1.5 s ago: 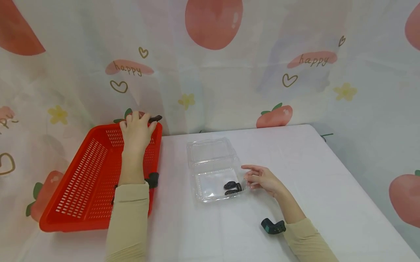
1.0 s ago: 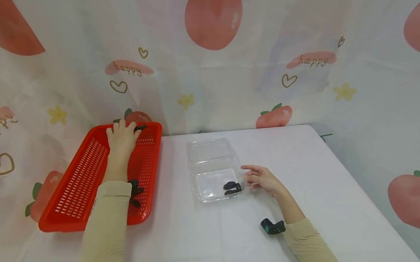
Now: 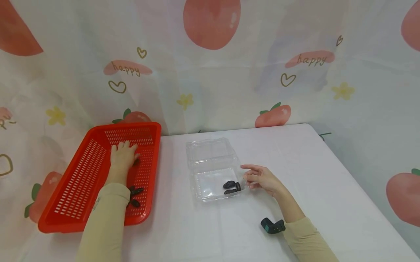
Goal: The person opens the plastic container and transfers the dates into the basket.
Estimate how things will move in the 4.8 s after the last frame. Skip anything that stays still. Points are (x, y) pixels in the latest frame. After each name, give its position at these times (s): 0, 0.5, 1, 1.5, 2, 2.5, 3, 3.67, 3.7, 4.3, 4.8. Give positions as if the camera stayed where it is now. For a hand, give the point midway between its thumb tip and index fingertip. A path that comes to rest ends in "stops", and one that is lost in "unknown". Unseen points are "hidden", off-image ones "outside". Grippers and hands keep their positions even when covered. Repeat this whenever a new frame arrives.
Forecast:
dark brown date: (229, 184) (229, 184) (229, 184) (229, 184) (229, 184) (229, 184) (230, 183) (228, 181) (228, 180) (217, 156) (195, 133)
left hand: (146, 150) (150, 130) (189, 123) (224, 152) (234, 175) (235, 183) (233, 183) (233, 180) (233, 179) (220, 156) (199, 135)

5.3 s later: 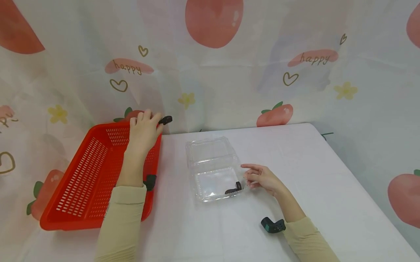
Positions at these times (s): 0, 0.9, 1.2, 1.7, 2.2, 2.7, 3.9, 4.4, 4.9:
dark brown date: (166, 120) (131, 148) (128, 153) (128, 156) hidden hidden (124, 160) stops
left hand: (170, 123) (137, 147) (134, 152) (133, 153) (138, 143) (161, 128) (230, 164) (237, 186) (237, 189)

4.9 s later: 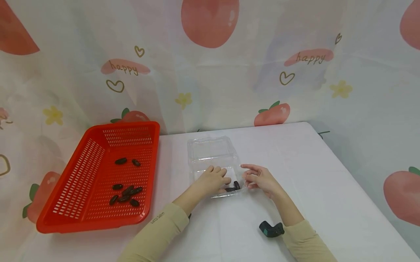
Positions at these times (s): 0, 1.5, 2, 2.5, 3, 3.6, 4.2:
dark brown date: (230, 189) (224, 169) (201, 141) (169, 128) (140, 134) (131, 155) (146, 178)
left hand: (234, 188) (228, 169) (205, 143) (173, 131) (146, 136) (138, 155) (140, 157)

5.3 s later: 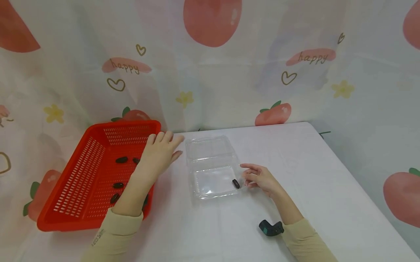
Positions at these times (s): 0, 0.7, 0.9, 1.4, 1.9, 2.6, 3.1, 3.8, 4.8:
dark brown date: (236, 183) (236, 183) (236, 183) (236, 183) (235, 185) (229, 177) (212, 147) (167, 124) (120, 139)
left hand: (188, 147) (224, 167) (231, 172) (242, 182) (241, 184) (235, 177) (218, 149) (175, 127) (129, 139)

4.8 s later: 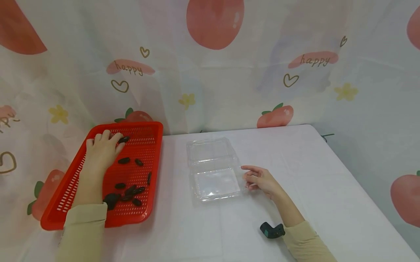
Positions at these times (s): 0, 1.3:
dark brown date: (123, 140) (128, 167)
left hand: (132, 140) (135, 157)

